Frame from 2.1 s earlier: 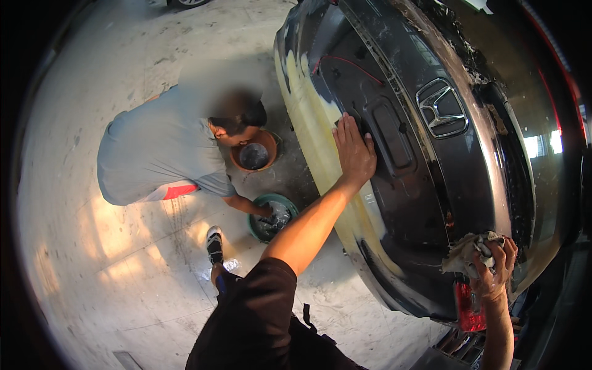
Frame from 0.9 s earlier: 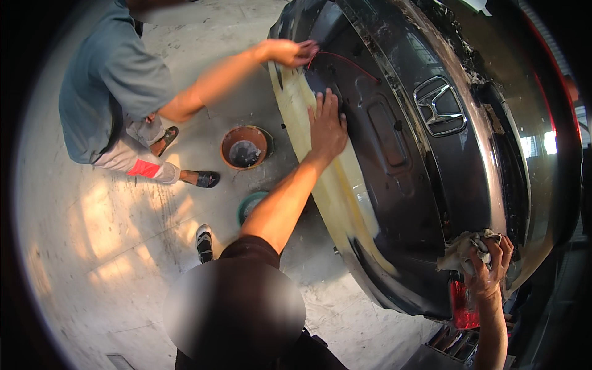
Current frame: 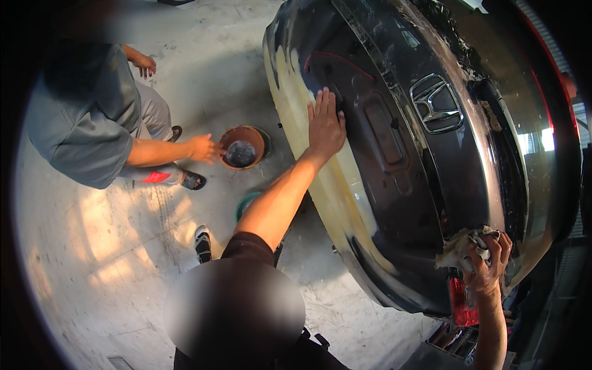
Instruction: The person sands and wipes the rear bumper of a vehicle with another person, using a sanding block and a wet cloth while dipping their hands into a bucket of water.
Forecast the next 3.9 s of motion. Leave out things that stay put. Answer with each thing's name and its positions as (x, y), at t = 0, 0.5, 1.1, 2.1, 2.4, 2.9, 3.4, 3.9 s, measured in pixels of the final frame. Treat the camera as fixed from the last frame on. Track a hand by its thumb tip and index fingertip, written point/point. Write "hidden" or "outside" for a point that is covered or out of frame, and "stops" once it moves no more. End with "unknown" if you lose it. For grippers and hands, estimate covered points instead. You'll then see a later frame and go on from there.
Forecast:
crumpled grey wet cloth: (465, 249) (466, 248) (464, 240) (479, 196) (477, 239) (478, 244) (480, 246) (479, 250)
dark sanding block: (329, 101) (339, 112) (392, 228) (400, 235) (380, 192) (390, 198) (388, 199) (375, 167)
left hand: (343, 120)/(333, 99) (351, 122)/(339, 103) (403, 230)/(387, 207) (416, 235)/(395, 218) (408, 203)/(381, 189) (407, 204)/(389, 181) (404, 200)/(388, 176) (391, 164)/(369, 142)
right hand: (469, 259)/(471, 246) (469, 258)/(472, 244) (464, 254)/(472, 235) (482, 206)/(481, 196) (478, 251)/(484, 235) (469, 257)/(484, 235) (474, 258)/(487, 237) (477, 260)/(488, 242)

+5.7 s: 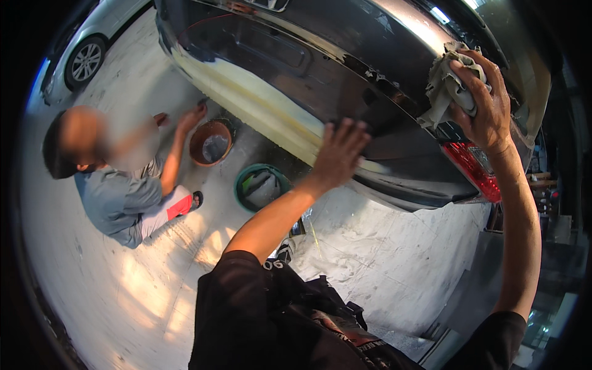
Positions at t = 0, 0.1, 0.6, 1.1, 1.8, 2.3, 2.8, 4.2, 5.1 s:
crumpled grey wet cloth: (450, 83) (454, 87) (459, 96) (404, 195) (295, 220) (296, 212) (295, 215) (288, 218) (288, 220)
dark sanding block: (344, 134) (364, 139) (349, 141) (333, 138) (421, 136) (371, 84) (354, 114) (361, 90) (336, 76)
left hand: (359, 154)/(362, 131) (367, 159)/(374, 137) (349, 162)/(363, 144) (345, 169)/(361, 149) (422, 154)/(438, 135) (381, 96)/(408, 86) (354, 116)/(377, 110) (374, 101)/(387, 81) (345, 93)/(349, 68)
right hand: (457, 97)/(452, 61) (460, 97)/(456, 61) (464, 113)/(464, 85) (398, 201)/(407, 190) (297, 221)/(299, 213) (297, 213)/(299, 206) (296, 213)/(295, 211) (287, 217)/(289, 214) (286, 221)/(287, 216)

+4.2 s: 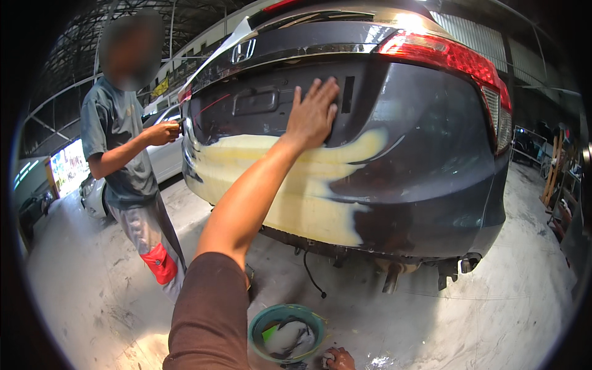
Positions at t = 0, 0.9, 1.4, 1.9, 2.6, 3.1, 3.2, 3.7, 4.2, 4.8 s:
dark sanding block: (321, 96) (303, 102) (298, 98) (281, 87) (285, 94) (280, 84) (276, 88) (302, 95) (321, 93) (286, 93)
left hand: (335, 98)/(331, 78) (316, 114)/(308, 92) (306, 107)/(294, 90) (292, 90)/(282, 75) (295, 103)/(283, 85) (287, 95)/(285, 74) (285, 95)/(282, 73) (312, 102)/(301, 83) (327, 98)/(314, 79) (301, 95)/(287, 81)

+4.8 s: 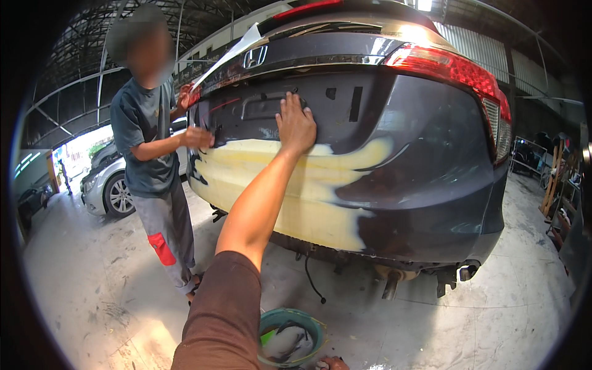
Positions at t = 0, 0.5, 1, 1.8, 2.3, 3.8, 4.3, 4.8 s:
dark sanding block: (293, 104) (309, 107) (310, 81) (280, 94) (295, 115) (287, 346) (317, 255) (319, 110)
left hand: (307, 106)/(295, 92) (320, 117)/(317, 98) (328, 90)/(312, 77) (296, 102)/(287, 88) (305, 126)/(300, 105) (288, 354)/(289, 343) (282, 350)/(276, 335) (274, 350)/(270, 343)
right hand: (321, 366)/(323, 363) (322, 364)/(323, 360) (320, 365)/(320, 360) (323, 365)/(323, 359) (322, 368)/(322, 363) (293, 342)/(295, 345) (320, 261)/(317, 250) (318, 116)/(309, 100)

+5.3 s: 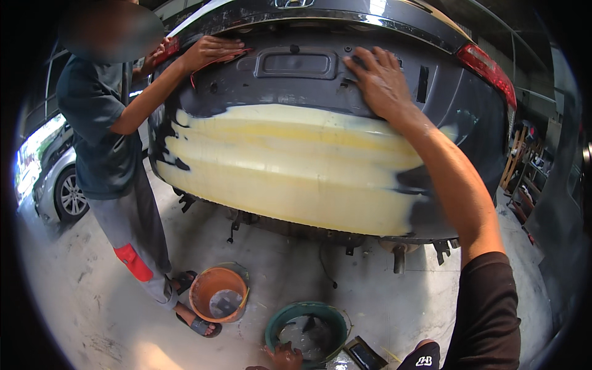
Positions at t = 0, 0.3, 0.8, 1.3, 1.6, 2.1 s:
dark sanding block: (357, 68) (354, 79) (367, 83) (373, 79) (337, 88) (347, 62)
right hand: (367, 83)/(359, 63) (364, 86)/(349, 72) (375, 85)/(362, 69) (379, 84)/(368, 65) (347, 88)/(337, 74) (349, 77)/(342, 63)

